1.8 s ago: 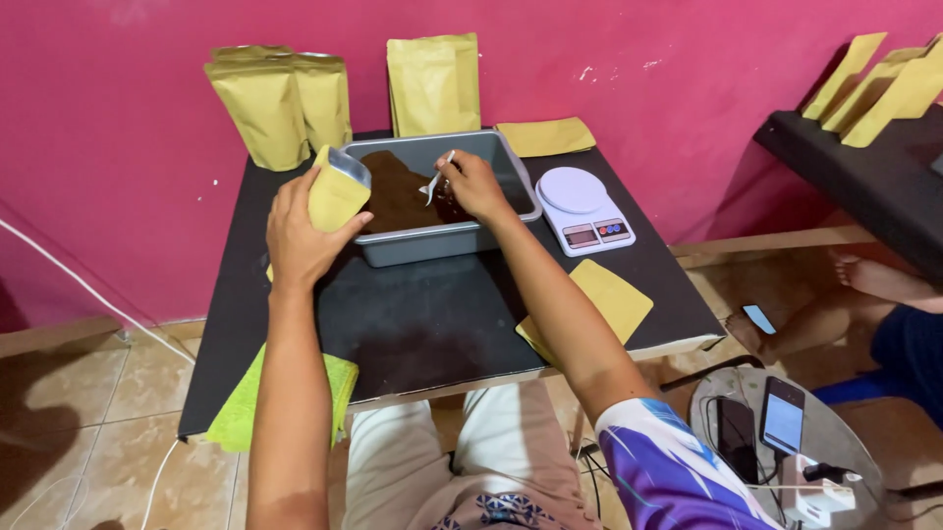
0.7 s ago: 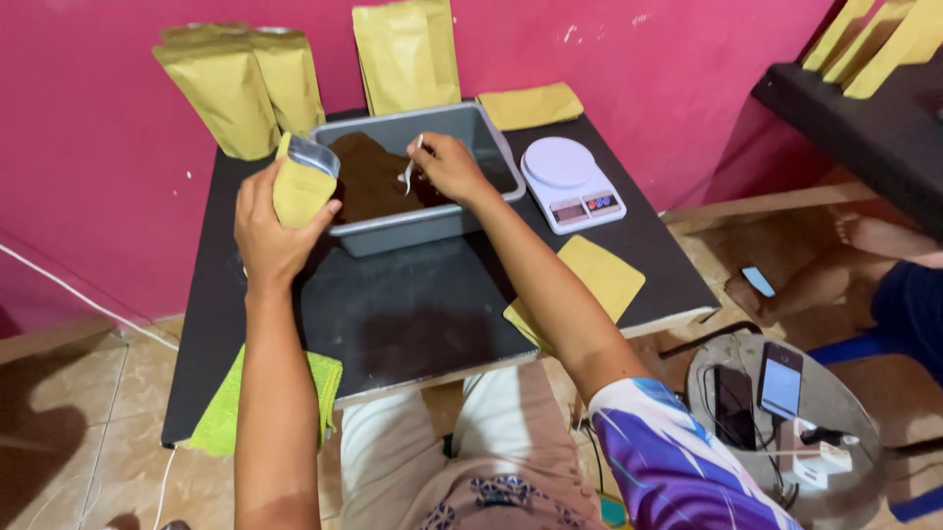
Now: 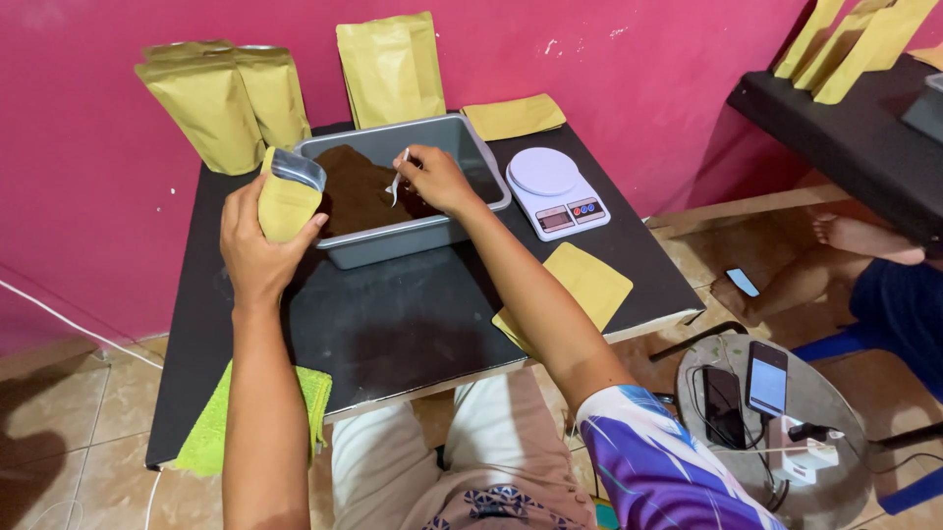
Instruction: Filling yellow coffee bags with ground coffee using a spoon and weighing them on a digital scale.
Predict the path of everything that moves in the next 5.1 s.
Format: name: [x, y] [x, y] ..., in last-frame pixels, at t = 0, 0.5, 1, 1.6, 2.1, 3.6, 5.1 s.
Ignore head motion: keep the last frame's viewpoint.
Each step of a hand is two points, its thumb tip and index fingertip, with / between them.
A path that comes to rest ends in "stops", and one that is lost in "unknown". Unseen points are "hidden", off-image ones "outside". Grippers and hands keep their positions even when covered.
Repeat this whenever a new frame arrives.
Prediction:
open yellow coffee pouch: [287, 203] [286, 203] [284, 199] [282, 202] [259, 213] [214, 266] [232, 208]
white plastic spoon: [398, 177] [398, 178] [397, 176] [396, 178] [420, 193] [427, 217] [427, 217]
left hand: [330, 217]/[267, 177] [328, 218]/[268, 177] [326, 215]/[264, 175] [327, 221]/[265, 178] [304, 211]/[214, 174] [216, 248]/[207, 266] [270, 191]/[185, 177]
right hand: [400, 165]/[396, 170] [400, 167]/[395, 171] [399, 165]/[396, 169] [397, 168]/[395, 171] [423, 181]/[426, 187] [729, 332]/[780, 324] [397, 194]/[394, 185]

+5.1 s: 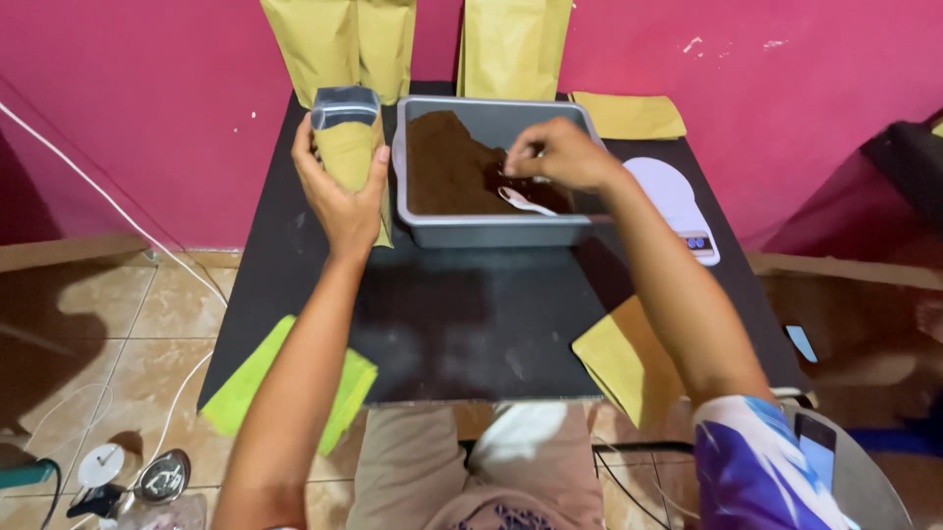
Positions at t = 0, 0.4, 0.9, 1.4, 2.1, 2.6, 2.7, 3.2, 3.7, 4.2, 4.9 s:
open yellow coffee pouch: [349, 158] [349, 143] [344, 137] [367, 149] [404, 165] [406, 170] [406, 169] [405, 166] [414, 166] [415, 167] [402, 162]
white plastic spoon: [525, 202] [525, 202] [537, 211] [521, 188] [531, 170] [526, 162] [527, 167] [522, 161] [553, 124] [535, 98] [536, 98]
left hand: [390, 148]/[311, 115] [384, 138]/[306, 111] [373, 137]/[300, 108] [406, 149]/[342, 105] [444, 197]/[407, 126] [449, 198]/[408, 127] [446, 197]/[406, 127] [446, 197]/[405, 126] [456, 202]/[411, 125] [456, 192]/[410, 124] [446, 175]/[389, 113]
right hand: [512, 176]/[509, 165] [583, 167]/[595, 158] [581, 227]/[587, 222] [560, 186]/[566, 174] [533, 160]/[526, 154] [529, 156]/[522, 155] [531, 159]/[525, 161] [528, 148]/[519, 153] [573, 107]/[567, 109] [569, 78]/[556, 78] [564, 75]/[555, 73]

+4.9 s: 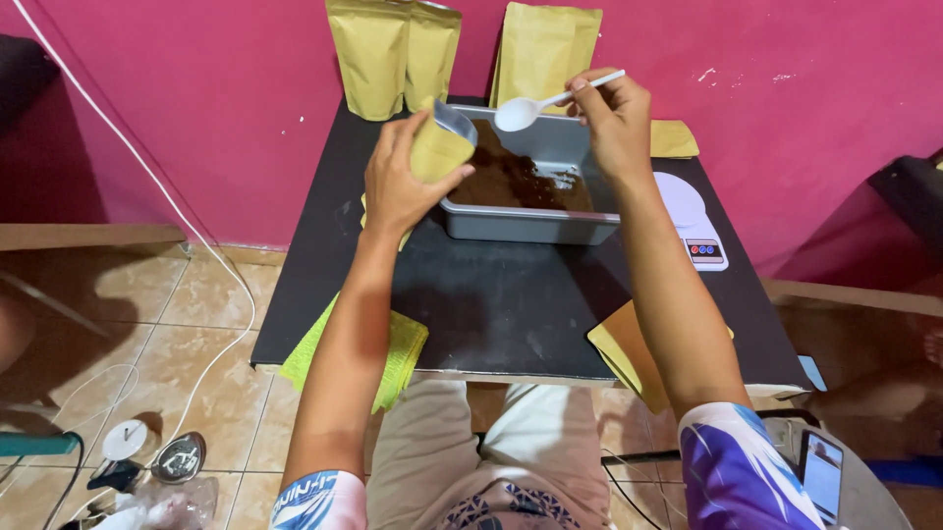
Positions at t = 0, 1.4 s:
open yellow coffee pouch: [433, 155] [410, 171]
white plastic spoon: [554, 100] [516, 182]
left hand: [471, 169]/[425, 112] [449, 167]/[388, 116]
right hand: [578, 84]/[570, 83] [514, 179]/[516, 180]

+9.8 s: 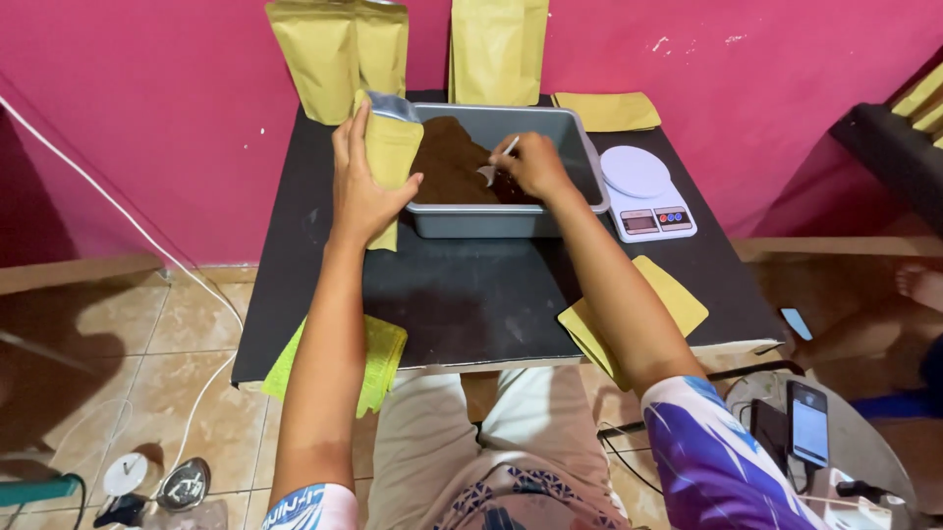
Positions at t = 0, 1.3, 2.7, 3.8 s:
open yellow coffee pouch: [387, 159] [392, 162] [404, 161] [343, 149]
white plastic spoon: [498, 159] [496, 158] [454, 115] [497, 169]
left hand: [416, 180]/[365, 103] [407, 183]/[391, 120] [444, 186]/[396, 117] [388, 163]/[316, 128]
right hand: [500, 161]/[498, 157] [502, 149]/[497, 157] [463, 109]/[457, 110] [505, 156]/[502, 163]

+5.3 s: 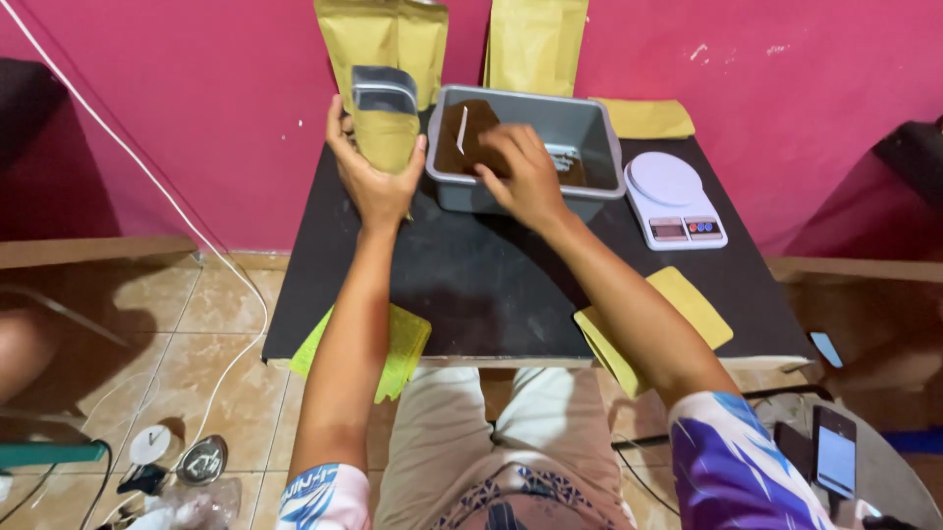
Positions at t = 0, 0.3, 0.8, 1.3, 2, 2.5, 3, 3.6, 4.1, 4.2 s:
open yellow coffee pouch: [386, 135] [456, 151] [539, 160] [524, 195] [554, 185] [529, 197] [523, 208] [519, 201] [496, 225] [496, 225]
left hand: [419, 141]/[339, 101] [508, 171]/[406, 122] [447, 159]/[409, 111] [468, 223]/[470, 212] [464, 245]/[479, 220] [456, 239]/[476, 216] [460, 244]/[477, 218] [473, 260]/[476, 234] [482, 242]/[475, 235] [484, 240]/[480, 228]
right hand: [477, 177]/[484, 143] [475, 250]/[491, 180] [508, 239]/[512, 197] [513, 259]/[516, 211] [523, 250]/[534, 208] [526, 259]/[528, 219] [518, 275]/[518, 232] [518, 275]/[519, 231] [503, 284]/[499, 206] [509, 288]/[503, 213]

